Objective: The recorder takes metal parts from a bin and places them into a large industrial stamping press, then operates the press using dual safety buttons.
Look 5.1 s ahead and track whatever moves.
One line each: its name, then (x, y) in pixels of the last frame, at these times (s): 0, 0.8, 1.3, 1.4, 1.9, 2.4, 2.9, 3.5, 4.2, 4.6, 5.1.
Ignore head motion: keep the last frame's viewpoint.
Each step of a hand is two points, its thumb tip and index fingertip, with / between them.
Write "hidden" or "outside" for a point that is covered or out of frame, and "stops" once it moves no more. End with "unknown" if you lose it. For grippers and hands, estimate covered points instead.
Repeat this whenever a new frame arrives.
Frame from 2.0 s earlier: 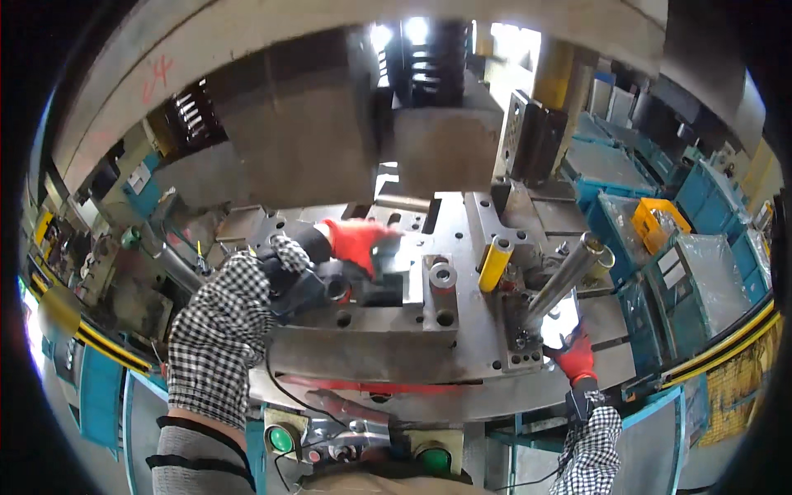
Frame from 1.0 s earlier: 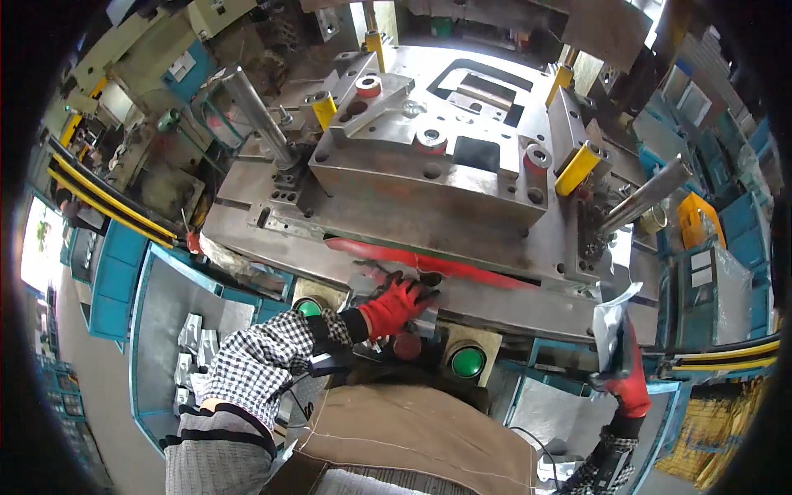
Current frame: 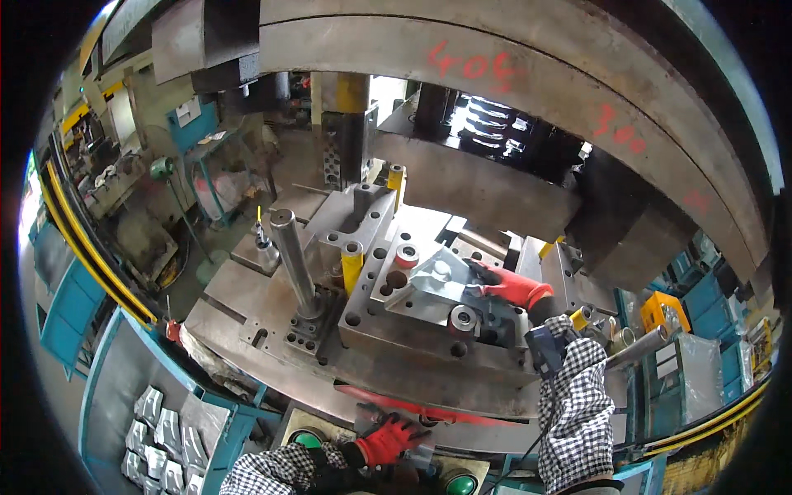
stamped sheet metal bracket: (445, 282) (457, 283) (457, 283) (457, 283) (457, 283) (457, 283) (457, 283) (495, 288) (398, 445) stops
stamped sheet metal bracket: (594, 392) (594, 392) (594, 392) (594, 392) (594, 392) (594, 392) (594, 392) (594, 392) (603, 385) (592, 432) (461, 280)
left hand: (399, 455)/(426, 434) (306, 436)/(283, 404) (304, 443)/(289, 419) (297, 441)/(279, 416) (300, 439)/(283, 416) (307, 439)/(301, 421) (490, 339)/(512, 282) (493, 321)/(524, 271) (401, 467)/(432, 434) (411, 459)/(437, 436) (409, 463)/(442, 435)
right hand: (475, 294)/(471, 261) (513, 491)/(505, 475) (450, 486)/(482, 467) (447, 486)/(476, 466) (450, 488)/(479, 465) (461, 490)/(481, 470) (581, 409)/(613, 392) (568, 403)/(605, 381) (597, 412)/(625, 384) (579, 473)/(608, 407) (499, 310)/(494, 255)

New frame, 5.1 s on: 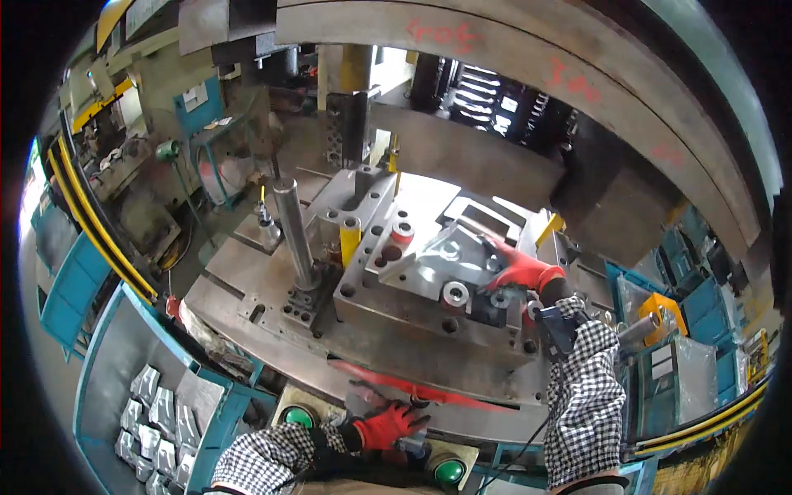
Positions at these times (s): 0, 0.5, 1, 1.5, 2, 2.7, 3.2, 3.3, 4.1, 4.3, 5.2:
stamped sheet metal bracket: (452, 261) (437, 271) (436, 259) (436, 259) (436, 259) (436, 259) (436, 259) (436, 259) (464, 280) (418, 409) (378, 417)
stamped sheet metal bracket: (590, 382) (590, 382) (590, 382) (590, 382) (590, 382) (590, 382) (590, 382) (590, 382) (590, 382) (592, 375) (567, 405)
left hand: (396, 444)/(428, 415) (393, 449)/(421, 417) (335, 424)/(337, 384) (283, 415)/(279, 403) (287, 417)/(279, 405) (283, 420)/(280, 410) (462, 308)/(481, 254) (477, 301)/(506, 253) (488, 334)/(534, 256) (433, 454)/(492, 388) (390, 441)/(422, 416)
right hand: (486, 289)/(484, 236) (459, 267)/(456, 247) (488, 358)/(494, 331) (446, 471)/(464, 453) (443, 471)/(467, 456) (444, 472)/(465, 460) (594, 397)/(610, 387) (569, 397)/(600, 381) (559, 392)/(592, 373) (566, 394)/(598, 372) (545, 437)/(577, 364)

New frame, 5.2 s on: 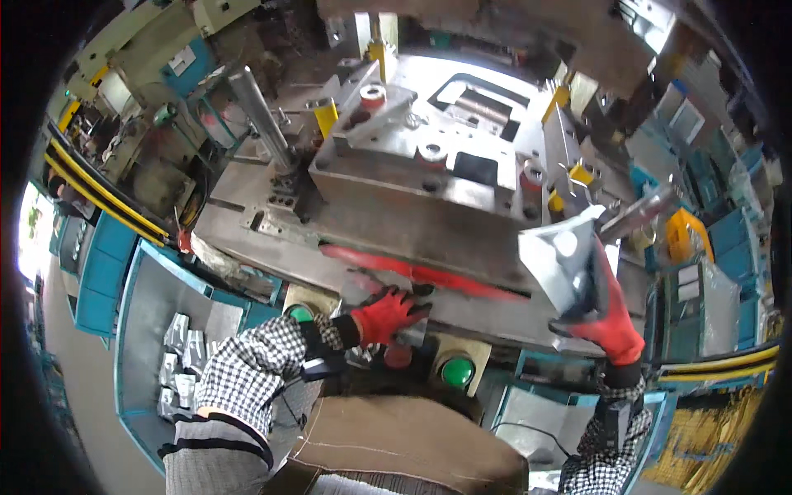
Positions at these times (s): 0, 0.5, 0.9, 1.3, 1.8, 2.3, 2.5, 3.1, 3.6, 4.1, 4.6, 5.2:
stamped sheet metal bracket: (566, 266) (429, 132) (419, 135) (430, 134) (430, 134) (430, 134) (430, 134) (430, 134) (457, 137) (463, 130) (387, 327) (375, 319)
stamped sheet metal bracket: hidden hidden hidden (602, 279) (602, 279) (602, 279) (602, 279) (602, 279) (602, 279) (602, 279) (607, 268) (611, 324)
left hand: (393, 337)/(425, 306) (383, 330)/(414, 301) (389, 337)/(415, 305) (302, 299)/(295, 259) (295, 323)/(284, 307) (299, 320)/(291, 304) (295, 320)/(285, 304) (291, 315)/(290, 307) (455, 168)/(496, 116) (467, 149)/(496, 110) (380, 359)/(434, 293) (387, 338)/(412, 305)
right hand: (553, 329)/(589, 237) (473, 151)/(464, 107) (448, 137)/(444, 109) (504, 328)/(507, 300) (450, 376)/(478, 355) (452, 373)/(480, 353) (448, 373)/(478, 360) (469, 376)/(476, 354) (588, 296)/(618, 287) (577, 289)/(615, 279) (592, 294)/(627, 272) (579, 368)/(620, 308)

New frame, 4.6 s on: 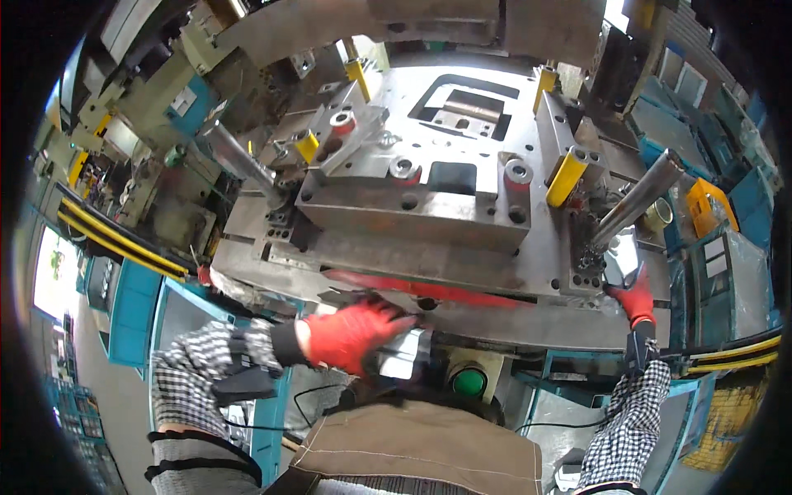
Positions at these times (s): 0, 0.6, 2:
stamped sheet metal bracket: (621, 257) (620, 326) (393, 143)
left hand: (374, 379)/(420, 312) (397, 354)/(419, 320) (358, 341)/(365, 299)
right hand: (609, 287)/(644, 259) (591, 374)/(632, 305) (480, 238)/(480, 206)

